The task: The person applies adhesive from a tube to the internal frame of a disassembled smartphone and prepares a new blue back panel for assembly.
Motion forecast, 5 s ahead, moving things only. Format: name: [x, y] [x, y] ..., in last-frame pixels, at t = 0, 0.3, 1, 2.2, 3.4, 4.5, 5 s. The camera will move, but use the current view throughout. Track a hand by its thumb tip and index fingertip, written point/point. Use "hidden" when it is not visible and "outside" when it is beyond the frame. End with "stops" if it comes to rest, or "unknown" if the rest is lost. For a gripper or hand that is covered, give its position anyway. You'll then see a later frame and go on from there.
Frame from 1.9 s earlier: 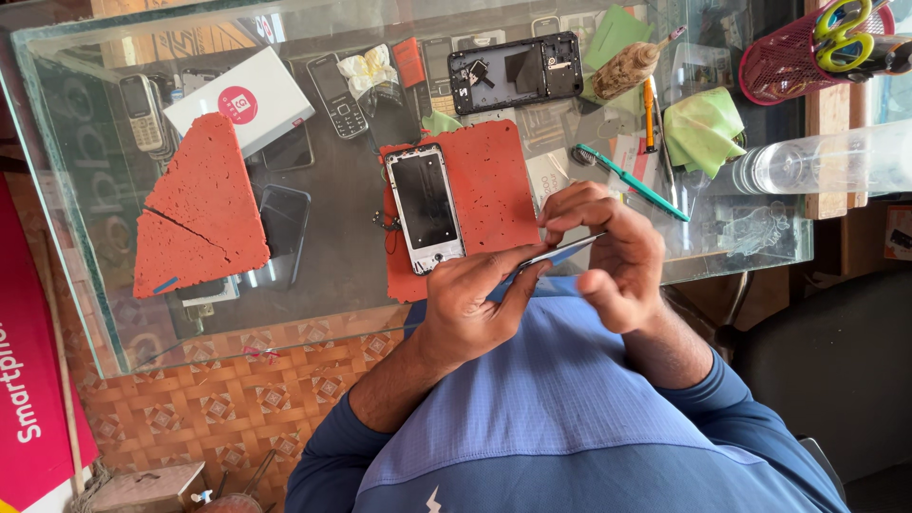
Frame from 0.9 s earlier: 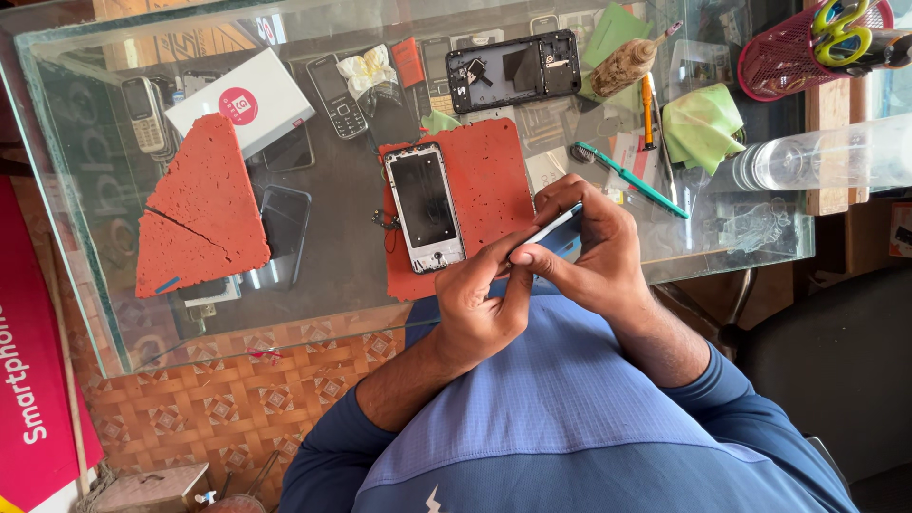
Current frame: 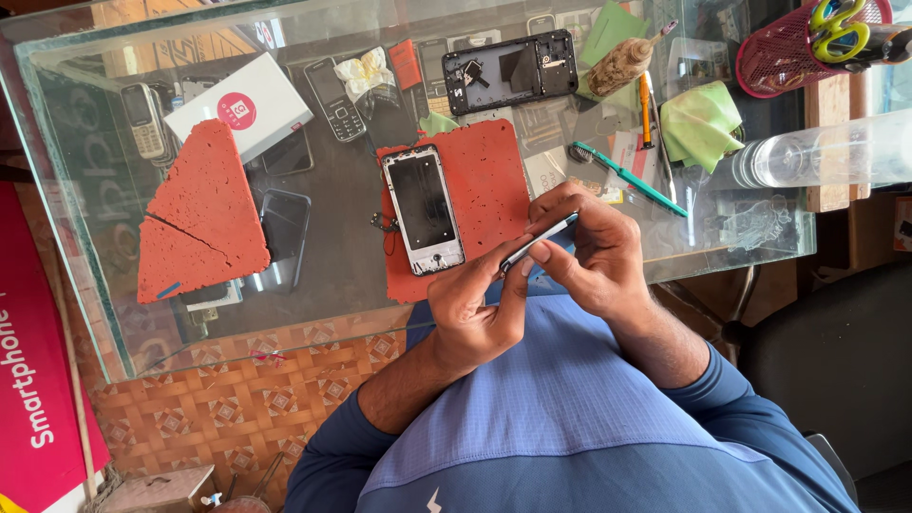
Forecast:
right hand: [533, 249]/[534, 233] [538, 243]/[533, 227] [550, 251]/[546, 245] [549, 241]/[553, 222] [531, 245]/[545, 250] [563, 240]/[560, 236] [552, 239]/[566, 211]

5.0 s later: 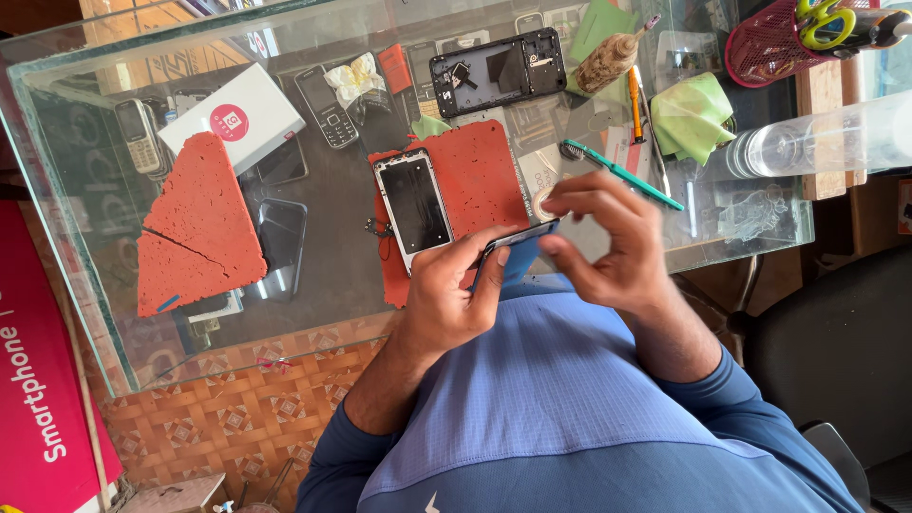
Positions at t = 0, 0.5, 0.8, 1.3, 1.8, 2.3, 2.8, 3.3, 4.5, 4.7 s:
light blue phone panel: [519, 245] [496, 269] [506, 219] [436, 195] [214, 226] [206, 227] stops
small roll of tape: [544, 204] [544, 204] [544, 204] [544, 204] [544, 204] [549, 197] [563, 187] [580, 174] stops
left hand: [507, 251]/[514, 225] [491, 241]/[498, 226] [433, 235]/[427, 194] [454, 224]/[452, 205] [225, 237]/[211, 224] [215, 244]/[175, 237] [438, 202]/[357, 181] [421, 196]/[368, 169] [424, 217]/[426, 177] [429, 223]/[428, 191]
right hand: [541, 238]/[553, 210] [520, 239]/[523, 232] [569, 182]/[564, 183] [486, 236]/[481, 224] [505, 209]/[510, 190] [480, 237]/[478, 209] [556, 198]/[542, 184] [512, 224]/[510, 202] [465, 221]/[464, 176] [466, 216]/[457, 193]

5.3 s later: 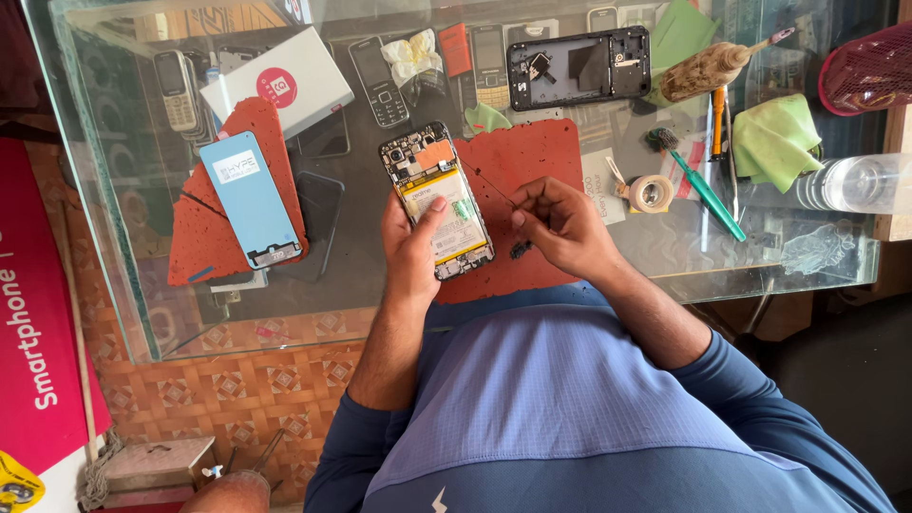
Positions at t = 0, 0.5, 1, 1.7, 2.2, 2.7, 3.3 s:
disassembled smartphone frame: [436, 201] [443, 202] [460, 214] [429, 197] [453, 196] [473, 207] [451, 223]
left hand: [441, 200]/[434, 175] [442, 202]/[424, 170] [465, 194]/[448, 179] [405, 184]/[400, 163] [440, 191]/[418, 160] [493, 189]/[429, 141] [444, 188]/[437, 183]
right hand: [519, 217]/[515, 206] [536, 168]/[531, 146] [583, 161]/[584, 159] [518, 212]/[515, 177] [520, 213]/[521, 187] [483, 255]/[498, 231] [677, 131]/[710, 126]

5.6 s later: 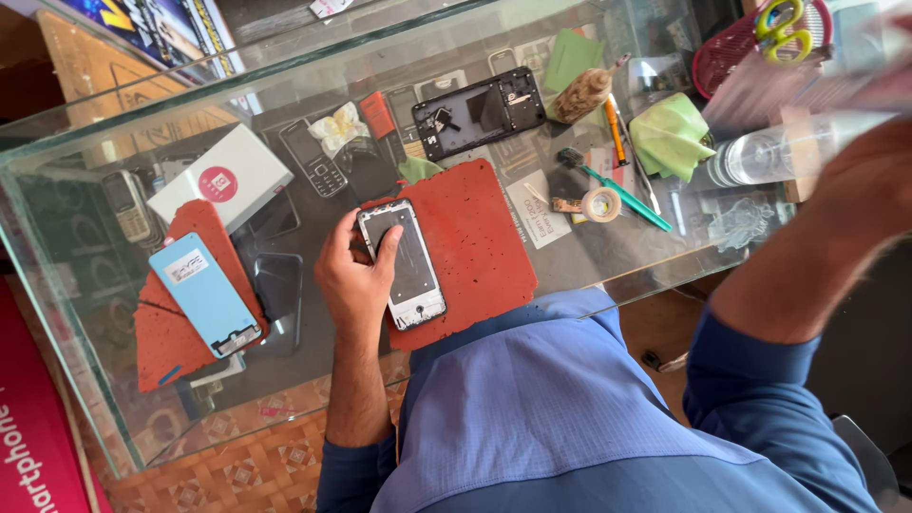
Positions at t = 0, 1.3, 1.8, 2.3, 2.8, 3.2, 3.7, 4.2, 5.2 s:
disassembled smartphone frame: [402, 264] [376, 247] stops
adhesive tube: hidden [516, 243] [537, 227] [522, 241] [520, 258] [516, 263] [515, 262] [542, 257] [523, 287]
left hand: [397, 232]/[360, 212] [383, 261]/[385, 265] [354, 247]/[327, 235] [430, 248]/[416, 227] [444, 272]/[444, 272] [441, 269]/[438, 268] [440, 264]/[436, 269] [398, 249]/[383, 284] [435, 269]/[428, 281]
right hand: outside [530, 251]/[505, 227] [544, 232]/[526, 207] [532, 247]/[513, 228] [525, 264]/[509, 243] [526, 272]/[504, 252] [524, 271]/[506, 249] [544, 262]/[533, 241] [549, 284]/[527, 283]

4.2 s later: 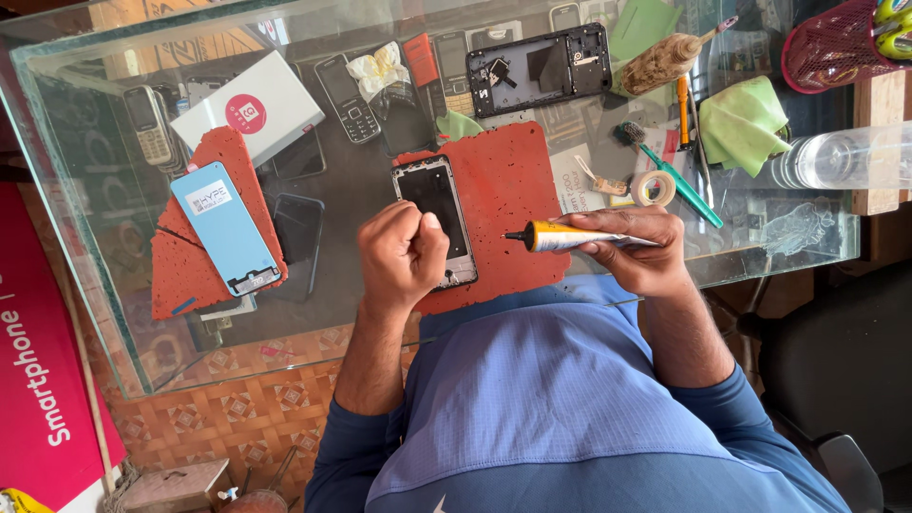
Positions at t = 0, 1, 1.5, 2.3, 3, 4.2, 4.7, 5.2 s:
disassembled smartphone frame: [435, 217] [435, 217] [435, 217] [442, 222] [461, 203] stops
adhesive tube: [581, 238] [561, 267] [585, 243] [560, 201] [517, 175] stops
left hand: [431, 210]/[411, 244] [467, 236]/[458, 247] [513, 252]/[508, 235] [456, 204]/[395, 169] [453, 180]/[448, 156] stops
right hand: [583, 244]/[575, 219] [589, 267]/[567, 263] [599, 241]/[573, 214] [562, 206]/[550, 180] [524, 185]/[517, 153] stops

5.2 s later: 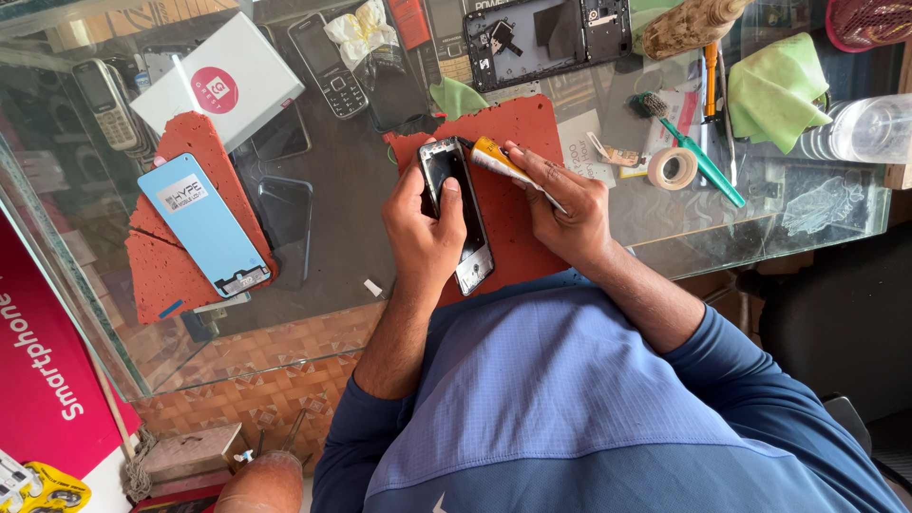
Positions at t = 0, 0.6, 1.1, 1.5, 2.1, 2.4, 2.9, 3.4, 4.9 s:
left hand: [449, 179]/[447, 153] [450, 178]/[445, 150] [450, 177]/[443, 147] [451, 177]/[444, 149] [445, 166]/[429, 124] [430, 161]/[425, 109] [441, 161]/[436, 113] stops

